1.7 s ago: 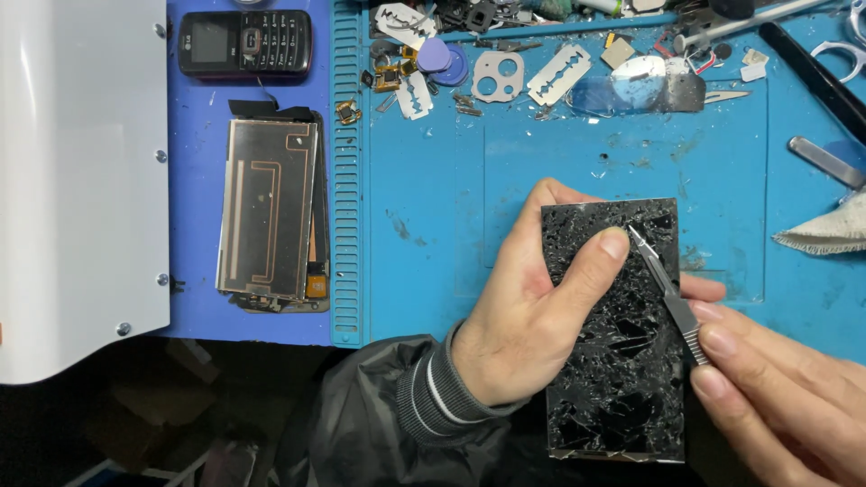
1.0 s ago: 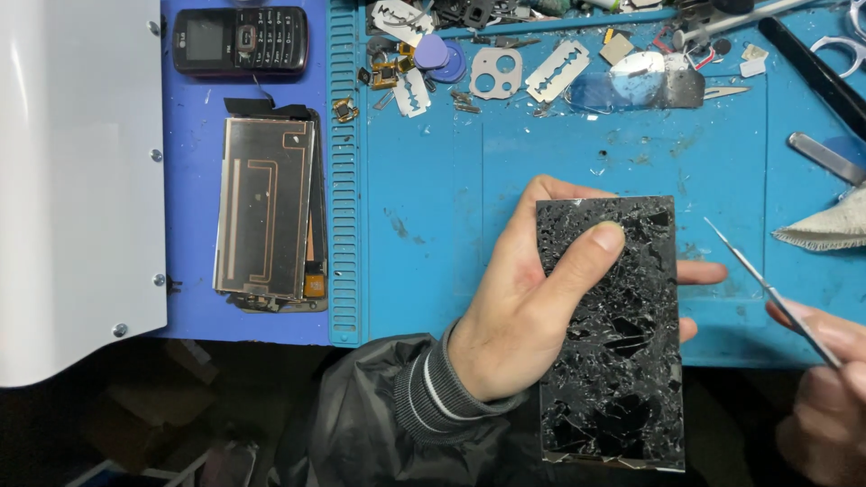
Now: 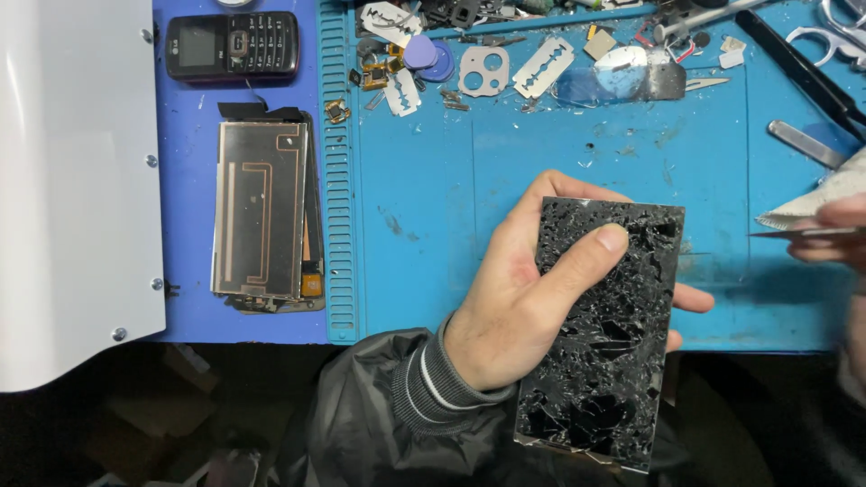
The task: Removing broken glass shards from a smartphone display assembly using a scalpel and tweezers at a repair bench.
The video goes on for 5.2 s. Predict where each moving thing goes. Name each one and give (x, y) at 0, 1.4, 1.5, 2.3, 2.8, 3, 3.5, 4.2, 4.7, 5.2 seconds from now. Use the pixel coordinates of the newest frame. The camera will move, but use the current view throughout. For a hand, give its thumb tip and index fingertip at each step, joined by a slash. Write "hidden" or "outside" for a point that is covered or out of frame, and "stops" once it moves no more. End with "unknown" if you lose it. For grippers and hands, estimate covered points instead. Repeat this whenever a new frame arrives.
shattered black smartphone display: (599, 329) (596, 304) (596, 306) (604, 280) (605, 287) (607, 288) (611, 287) (602, 304) (598, 308) (592, 307)
steel scalpel: (825, 234) (755, 246) (756, 246) (750, 248) (766, 259) (768, 264) (769, 265) (776, 281) (770, 282) (785, 253)
left hand: (615, 241)/(614, 214) (614, 216)/(604, 210) (614, 216)/(601, 211) (626, 220)/(596, 211) (634, 225)/(603, 205) (644, 229)/(618, 204) (639, 229)/(616, 201) (613, 203)/(611, 180) (607, 224)/(616, 195) (608, 227)/(624, 194)
right hand: outside/(823, 213) (808, 244)/(771, 253) (805, 247)/(772, 249) (739, 244)/(791, 228) (735, 251)/(784, 250) (737, 256)/(794, 251) (738, 255)/(794, 250) (712, 278)/(757, 287) (748, 281)/(787, 277) (795, 266)/(819, 243)

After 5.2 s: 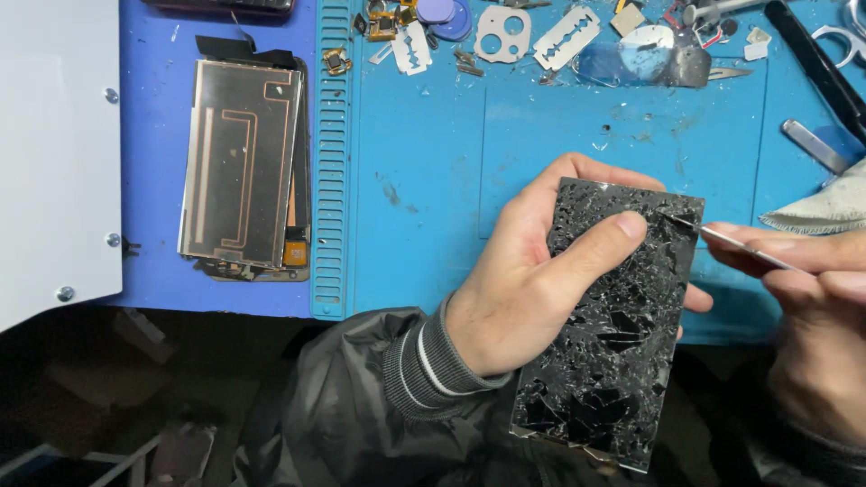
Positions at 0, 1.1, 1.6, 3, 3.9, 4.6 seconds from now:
shattered black smartphone display: (608, 319) (611, 307) (612, 304) (615, 302) (608, 302) (605, 305)
steel scalpel: (792, 271) (771, 252) (775, 264) (776, 259) (769, 252) (761, 252)
left hand: (636, 233)/(651, 198) (637, 231)/(631, 194) (627, 207)/(635, 201) (625, 214)/(630, 206) (621, 207)/(622, 208) (618, 202)/(616, 207)
right hand: (800, 285)/(828, 263) (815, 264)/(792, 262) (825, 276)/(782, 255) (813, 276)/(774, 260) (799, 270)/(826, 226) (783, 265)/(805, 225)

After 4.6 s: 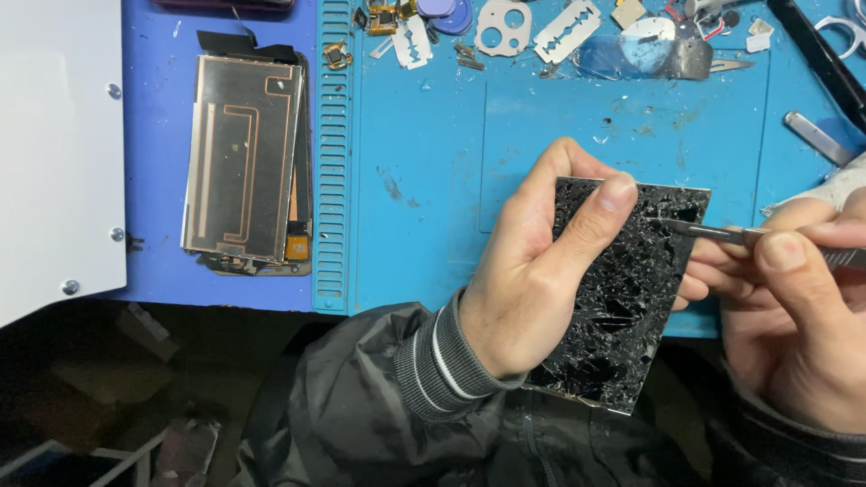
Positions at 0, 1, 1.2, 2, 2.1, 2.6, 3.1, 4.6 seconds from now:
shattered black smartphone display: (609, 298) (610, 295) (601, 260) (583, 247) (589, 249) (588, 261) (583, 263) (600, 335)
steel scalpel: (769, 241) (799, 238) (846, 244) (760, 256) (764, 259) (781, 253) (779, 253) (775, 217)
left hand: (623, 190)/(621, 196) (602, 180)/(602, 181) (540, 148)/(558, 154) (526, 146)/(559, 146) (534, 146)/(570, 144) (571, 166)/(592, 125) (560, 168)/(630, 127) (590, 196)/(608, 233)
right hand: (791, 254)/(815, 213) (843, 239)/(843, 207) outside/(816, 229) (713, 255)/(750, 235) (717, 243)/(769, 224) (741, 242)/(796, 217) (744, 242)/(790, 221) (830, 233)/(774, 196)

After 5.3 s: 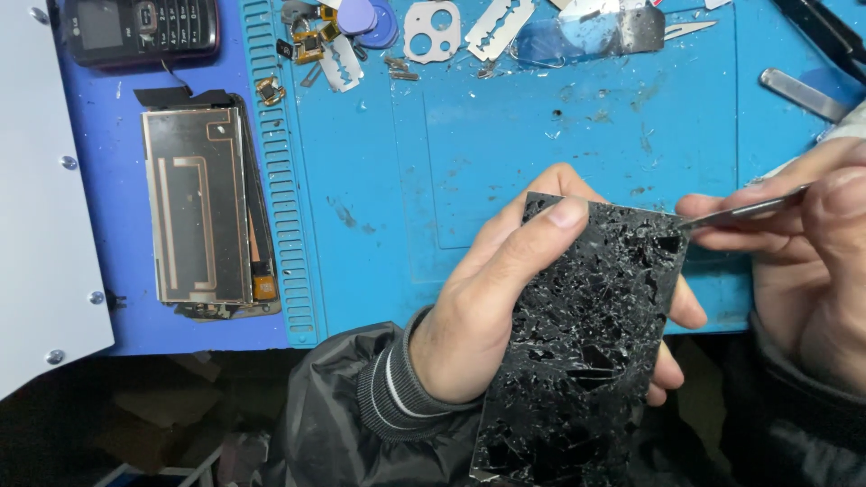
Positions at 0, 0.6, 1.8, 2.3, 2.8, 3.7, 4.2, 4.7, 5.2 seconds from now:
shattered black smartphone display: (583, 348) (576, 349) (526, 201) (532, 199) (537, 199) (534, 199) (546, 209) (550, 218) (555, 217)
steel scalpel: (782, 200) (784, 233) (823, 225) (797, 218) (801, 229) (805, 236) (803, 244) (802, 249) (799, 230)
left hand: (564, 200)/(589, 237) (584, 204)/(606, 233) (587, 274)/(608, 214) (606, 232)/(641, 218) (622, 232)/(657, 207) (616, 241)/(660, 212) (628, 263)/(656, 233) (580, 256)/(609, 205) (570, 266)/(619, 212)
right hand: (850, 178)/(760, 192) (798, 232)/(793, 173) (788, 226)/(805, 192) outside/(825, 185) (856, 217)/(797, 206) (863, 236)/(824, 217) (855, 242)/(790, 229) (860, 249)/(803, 235) (852, 218)/(809, 211)

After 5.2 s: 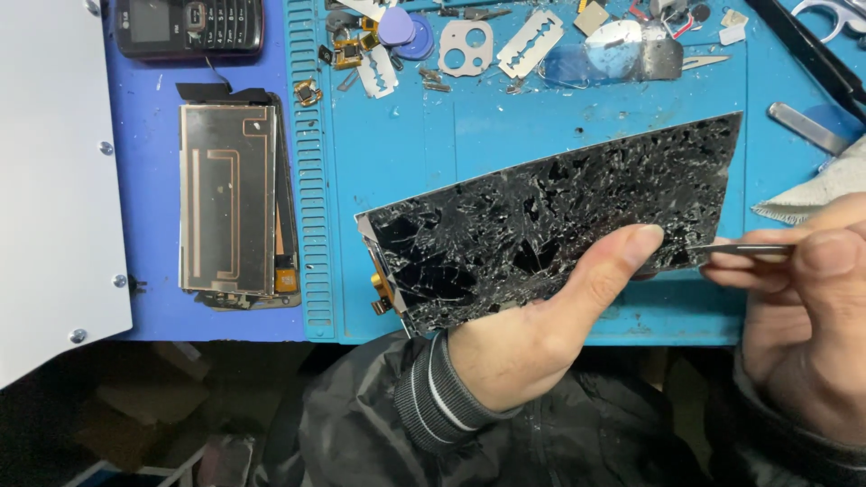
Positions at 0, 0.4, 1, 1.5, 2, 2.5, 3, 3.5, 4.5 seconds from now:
shattered black smartphone display: (560, 223) (558, 219) (539, 203) (545, 199) (547, 198) (543, 193) (544, 184) (525, 181) (521, 176)
steel scalpel: (788, 249) (781, 246) (801, 216) (794, 205) (783, 206) (784, 198) (783, 172) (773, 162) (822, 175)
left hand: (571, 272)/(623, 221) (580, 280)/(630, 222) (603, 248)/(624, 220) (629, 234)/(627, 206) (626, 237)/(627, 215) (625, 234)/(625, 217) (612, 202)/(595, 147) (596, 197)/(590, 164) (607, 218)/(610, 198)
right hand: (837, 240)/(797, 231) (827, 235)/(796, 231) (787, 199)/(814, 167) (769, 203)/(781, 171) (753, 209)/(768, 184) (753, 205)/(765, 181) (738, 180)/(758, 161) (706, 176)/(717, 165) (761, 189)/(793, 164)

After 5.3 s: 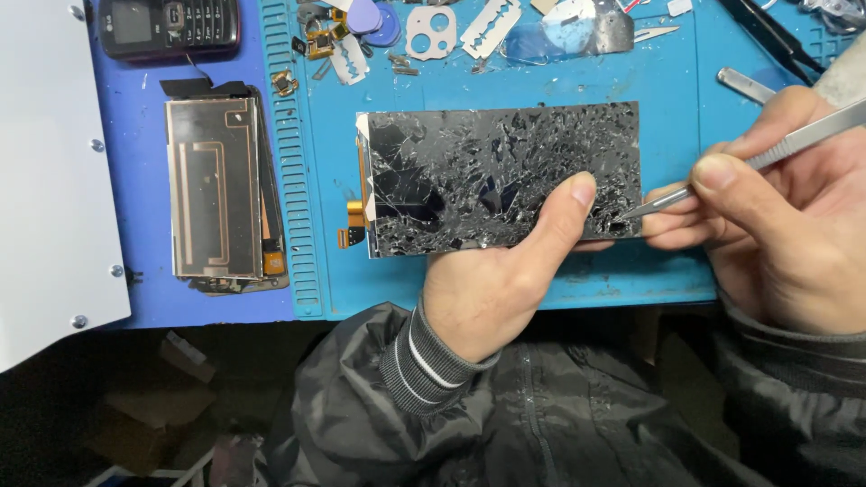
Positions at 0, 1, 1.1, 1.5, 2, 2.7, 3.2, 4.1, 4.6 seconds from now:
shattered black smartphone display: (503, 179) (517, 172) (517, 175) (518, 166) (524, 163) (513, 169) (507, 172) stops
steel scalpel: (751, 164) (723, 170) (721, 172) (717, 170) (716, 170) (722, 167) (725, 178) (730, 210) (746, 240)
left hand: (581, 218)/(586, 201) (585, 229)/(589, 207) (586, 223)/(590, 208) (583, 218)/(588, 203) (586, 222)/(594, 218) (577, 212)/(584, 196) (575, 207)/(578, 185) (579, 209)/(586, 196) (574, 202)/(577, 193)
right hand: (718, 167)/(736, 145) (691, 183)/(699, 163) (687, 188)/(697, 171) (674, 199)/(678, 191) (668, 203)/(674, 199) (676, 197)/(678, 194) (691, 193)/(694, 181) (685, 234)/(696, 220) (779, 232)/(768, 208)

